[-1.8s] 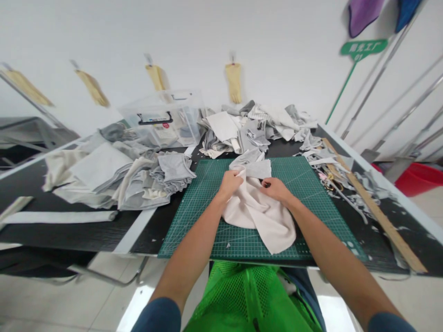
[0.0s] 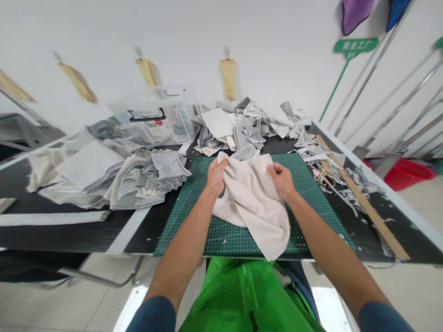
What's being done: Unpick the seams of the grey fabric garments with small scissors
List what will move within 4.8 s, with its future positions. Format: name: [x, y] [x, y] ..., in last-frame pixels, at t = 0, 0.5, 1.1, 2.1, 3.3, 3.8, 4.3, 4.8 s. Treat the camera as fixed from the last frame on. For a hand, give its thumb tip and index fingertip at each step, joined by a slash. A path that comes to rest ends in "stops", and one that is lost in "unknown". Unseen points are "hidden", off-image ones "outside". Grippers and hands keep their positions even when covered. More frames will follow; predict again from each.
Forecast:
cream fabric piece: [253, 201] [253, 203] [256, 208] stops
small black scissors: [273, 174] [280, 171] [268, 177] [268, 172] [260, 175] stops
left hand: [230, 160]/[228, 160] [236, 164]/[235, 161] [243, 169]/[243, 164] [251, 171]/[251, 174] [253, 171]/[254, 169] [253, 172]/[254, 172] stops
right hand: [268, 168]/[267, 171] [269, 167]/[267, 165] [259, 175]/[254, 171] [262, 172]/[260, 160] [256, 176]/[253, 167] stops

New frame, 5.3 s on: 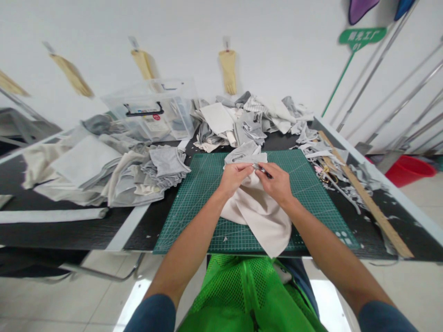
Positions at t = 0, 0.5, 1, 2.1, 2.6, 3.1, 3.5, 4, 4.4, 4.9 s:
cream fabric piece: [258, 207] [258, 208] [257, 207] [259, 208] [259, 209] [259, 208] [258, 208] [257, 205] [257, 200] [256, 194]
small black scissors: [262, 171] [263, 171] [270, 168] [264, 172] [264, 173] [264, 174] [267, 172] [271, 171] [284, 165] [296, 160]
left hand: [255, 170]/[256, 166] [256, 171]/[258, 169] [254, 168]/[256, 166] [253, 171]/[256, 170] [252, 172]/[256, 171] [252, 172]/[256, 170] [252, 171]/[255, 169] [247, 163]/[251, 162] [238, 172]/[235, 167] [230, 163]/[228, 165]
right hand: [258, 172]/[256, 166] [259, 172]/[256, 167] [263, 168]/[263, 163] [258, 174]/[256, 170] [258, 174]/[255, 171] [258, 174]/[255, 172] [260, 171]/[259, 169] [263, 168]/[263, 171] [277, 161]/[277, 163] [291, 154]/[289, 157]

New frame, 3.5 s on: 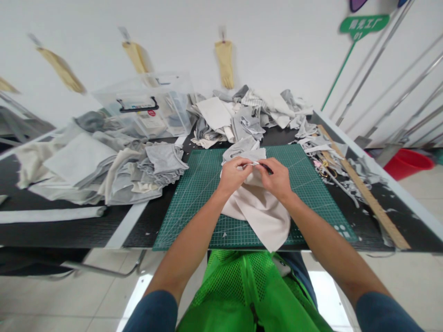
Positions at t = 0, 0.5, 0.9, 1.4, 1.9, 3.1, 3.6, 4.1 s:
cream fabric piece: [257, 204] [256, 201] [256, 196] [254, 189] [253, 190] [254, 188] [252, 177] [247, 170]
small black scissors: [265, 167] [269, 166] [283, 160] [294, 155] [288, 158] [259, 195] [268, 171] [277, 169]
left hand: [250, 167]/[253, 165] [244, 159]/[249, 158] [237, 168]/[233, 163] [228, 159]/[226, 161] [225, 167]/[223, 146] [234, 203]/[239, 198] [230, 165]/[230, 162] [221, 157]/[223, 155]
right hand: [258, 167]/[257, 165] [261, 164]/[262, 166] [275, 156]/[275, 158] [289, 149]/[288, 151] [284, 158]/[282, 153] [256, 207]/[260, 205] [257, 175]/[261, 169] [273, 175]/[274, 175]

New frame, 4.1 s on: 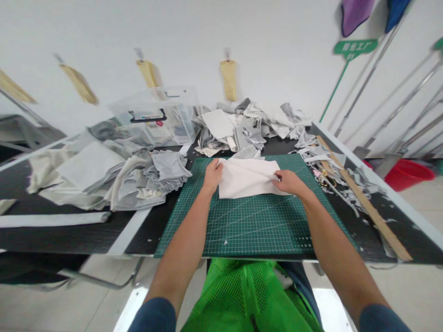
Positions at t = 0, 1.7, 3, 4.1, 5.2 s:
cream fabric piece: [249, 178] [250, 177] [270, 181] [207, 173] [203, 174]
small black scissors: [278, 178] [276, 177] hidden [262, 179] hidden
long grey garment piece: [247, 153] [247, 153] [247, 153] [247, 153] [253, 181]
left hand: [224, 166]/[226, 163] [225, 178]/[220, 177] [254, 179]/[252, 180] [201, 176]/[201, 171] [245, 179]/[234, 175]
right hand: [274, 183]/[275, 183] [276, 179]/[276, 180] [280, 180]/[282, 173] [260, 182]/[258, 177] [266, 181]/[268, 183]

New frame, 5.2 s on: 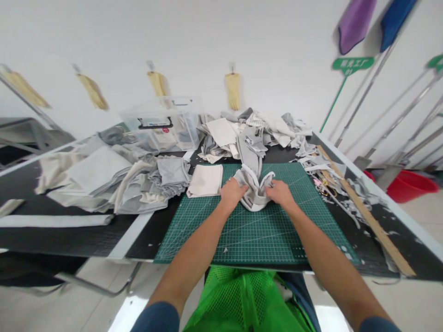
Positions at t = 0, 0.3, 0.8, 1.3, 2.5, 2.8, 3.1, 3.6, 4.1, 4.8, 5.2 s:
long grey garment piece: [254, 189] [256, 190] [251, 196] [254, 228] stops
left hand: [246, 186]/[235, 182] [239, 191]/[240, 184] [238, 184]/[239, 180] [247, 189]/[248, 180] [255, 183]/[251, 184] [247, 177]/[245, 185] [254, 178]/[252, 189] [255, 183]/[252, 180] [254, 181]/[254, 177] [257, 183]/[255, 182] [256, 181]/[256, 186]
right hand: [266, 189]/[269, 191] [274, 184]/[282, 189] [262, 201]/[261, 205] [259, 191]/[265, 185] [259, 181]/[259, 186] [260, 182]/[259, 186] [257, 186]/[256, 181] [258, 187]/[257, 182] [262, 181]/[260, 175] [259, 183]/[259, 186] [260, 182]/[260, 185]

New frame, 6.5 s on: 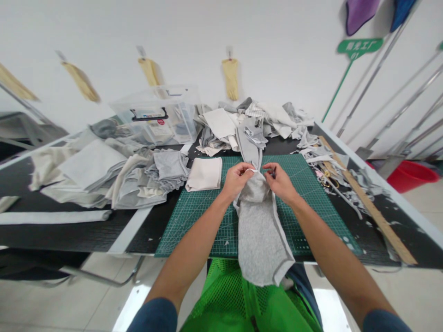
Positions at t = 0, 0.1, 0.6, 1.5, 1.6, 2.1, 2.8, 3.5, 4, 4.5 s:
small black scissors: [273, 172] [273, 171] [273, 170] [264, 176] stops
right hand: [265, 176]/[264, 168] [265, 173]/[265, 165] [265, 173]/[268, 162] [259, 180]/[256, 171] stops

